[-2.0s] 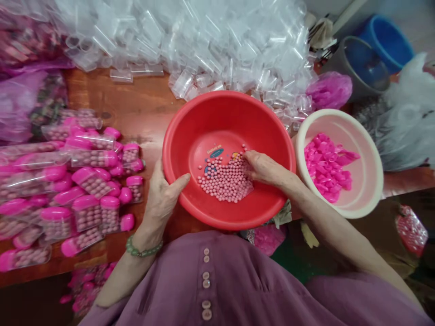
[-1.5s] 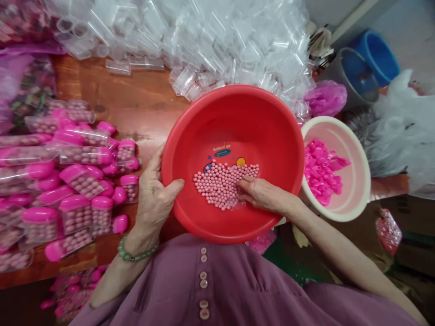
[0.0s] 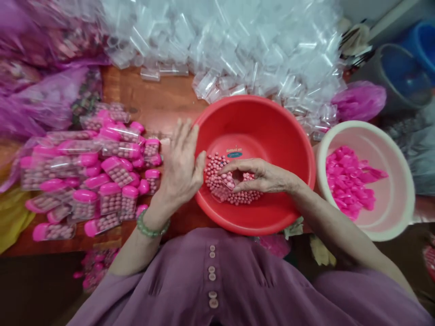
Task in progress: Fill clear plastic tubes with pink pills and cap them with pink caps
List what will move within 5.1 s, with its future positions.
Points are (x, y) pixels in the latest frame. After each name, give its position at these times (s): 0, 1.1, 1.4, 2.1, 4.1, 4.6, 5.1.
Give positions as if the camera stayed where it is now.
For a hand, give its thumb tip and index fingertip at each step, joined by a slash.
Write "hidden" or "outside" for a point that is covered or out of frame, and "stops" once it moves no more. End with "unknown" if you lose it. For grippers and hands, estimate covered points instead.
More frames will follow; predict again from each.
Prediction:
red plastic basin: (253, 165) (254, 176) stops
clear plastic tube: (230, 178) (243, 170) (241, 169) (237, 165) (236, 170) (237, 169) (232, 168)
left hand: (211, 157)/(205, 126) (251, 178)/(249, 175) (253, 184)/(258, 163) (248, 180)/(248, 167) (243, 187)/(248, 161) (244, 186)/(248, 163) (242, 171)/(241, 169)
right hand: (234, 192)/(219, 175) (256, 182)/(258, 175) (239, 184)/(235, 161) (231, 196)/(229, 146) (321, 195)/(313, 201) unknown

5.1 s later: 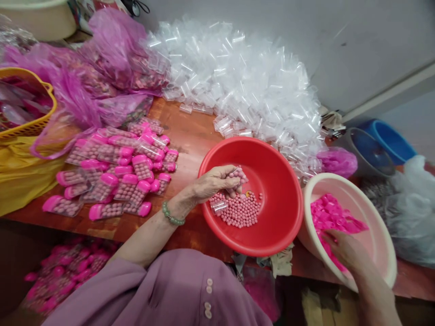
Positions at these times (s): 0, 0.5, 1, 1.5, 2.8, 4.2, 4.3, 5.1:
clear plastic tube: (236, 178) (236, 180) (235, 178) (234, 181) (231, 173) stops
pink plastic cap: hidden (265, 176) (247, 173) (248, 179) (243, 171) (242, 168) (247, 166) (239, 161)
left hand: (243, 181)/(242, 182) (246, 189)/(246, 183) (246, 185)/(245, 185) (246, 188)/(244, 187) (250, 177)/(243, 175) (247, 177)/(241, 170) (243, 177)/(240, 165) (243, 179)/(248, 166)

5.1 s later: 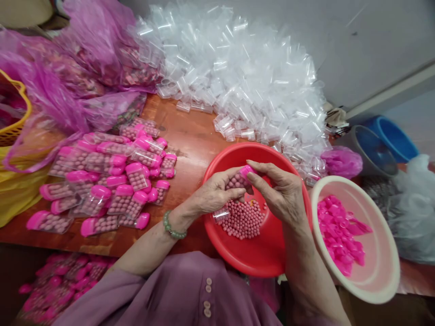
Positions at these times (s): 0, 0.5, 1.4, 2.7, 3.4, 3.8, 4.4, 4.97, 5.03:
red plastic basin: (258, 208) (258, 208) (258, 208) (258, 208) (258, 208) (258, 208) (258, 208) (264, 203) (266, 204)
clear plastic tube: (237, 182) (241, 186) (238, 179) (240, 188) (229, 185) (167, 162) (104, 151) stops
clear plastic tube: (222, 216) (222, 216) (222, 216) (222, 216) (222, 216) (222, 216) (232, 206) (247, 191) (257, 187)
pink plastic cap: (247, 173) (249, 180) (246, 173) (247, 175) (235, 173) (175, 155) (119, 144) stops
left hand: (250, 194)/(256, 177) (254, 198)/(254, 193) (254, 183)/(253, 184) (256, 202)/(250, 163) (222, 162)/(242, 163) (178, 161)/(180, 144) (202, 185)/(191, 159) (221, 205)/(217, 181) (219, 210)/(215, 185)
right hand: (248, 176)/(245, 161) (250, 184)/(246, 170) (228, 195)/(245, 159) (231, 195)/(244, 166) (220, 197)/(232, 162) (226, 196)/(226, 175) (238, 206)/(233, 202) (248, 198)/(245, 192) (258, 194)/(256, 186)

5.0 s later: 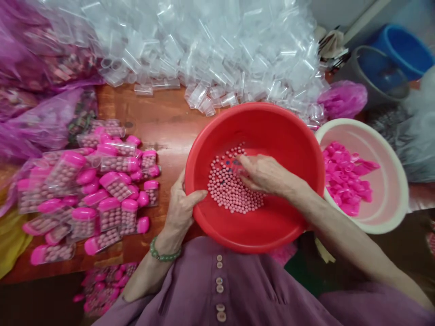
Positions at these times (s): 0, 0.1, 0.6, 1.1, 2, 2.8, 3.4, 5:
red plastic basin: (255, 177) (257, 178) (250, 173) (245, 167) (240, 175) stops
clear plastic tube: (239, 167) (248, 159) (240, 178) (234, 194) (232, 180) (238, 192) (234, 190) (247, 203)
left hand: (211, 191)/(201, 166) (210, 196)/(201, 171) (207, 199)/(195, 169) (211, 179)/(200, 153) (194, 180)/(170, 155) (247, 190)/(247, 174) (242, 189)/(238, 177) (255, 198)/(248, 190)
right hand: (242, 173)/(239, 167) (252, 165)/(248, 158) (268, 167)/(257, 163) (242, 197)/(233, 196) (236, 192)/(221, 175) (243, 192)/(232, 173) (243, 191)/(255, 178) (326, 186)/(343, 189)

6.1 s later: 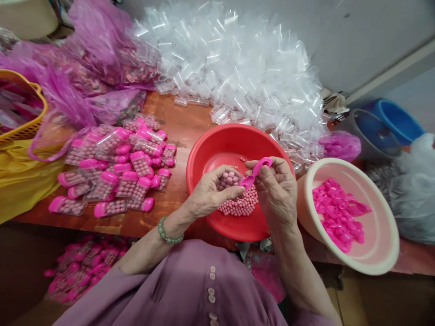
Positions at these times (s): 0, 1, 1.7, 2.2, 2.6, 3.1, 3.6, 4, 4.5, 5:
pink plastic cap: (261, 166) (249, 179) (253, 168) (253, 167) (245, 174) (244, 168) (237, 167) (238, 167) (234, 164) (232, 166)
left hand: (249, 189)/(242, 179) (240, 179)/(241, 175) (239, 178)/(241, 175) (244, 180)/(244, 178) (239, 180)/(244, 179) (240, 180)/(238, 177) (240, 180)/(239, 180) (236, 179)/(238, 177) (238, 170)/(235, 174) (236, 170)/(236, 176)
right hand: (261, 164)/(262, 163) (239, 184)/(241, 172) (254, 166)/(249, 158) (251, 168)/(254, 158) (245, 177)/(243, 165) (242, 168)/(242, 157) (236, 166)/(236, 159) (236, 167)/(236, 162) (219, 184)/(230, 152) (219, 180)/(227, 153)

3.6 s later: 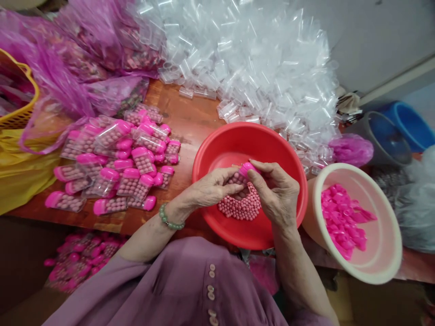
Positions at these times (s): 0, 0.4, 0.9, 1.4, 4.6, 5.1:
red plastic basin: (249, 186) (249, 186) (249, 186) (249, 186) (238, 182) (254, 193)
clear plastic tube: (237, 178) (240, 177) (237, 176) (235, 178) (126, 161) (126, 161)
pink plastic cap: (247, 170) (247, 170) (244, 167) (241, 169) (132, 150) (132, 150)
left hand: (253, 188)/(251, 186) (246, 184)/(249, 182) (253, 178)/(246, 179) (250, 178)/(247, 182) (213, 164)/(205, 148) (212, 171)/(209, 153)
right hand: (249, 172)/(249, 164) (248, 172)/(247, 166) (227, 188)/(243, 156) (227, 184)/(240, 157) (333, 217)/(336, 216) (347, 206)/(356, 219)

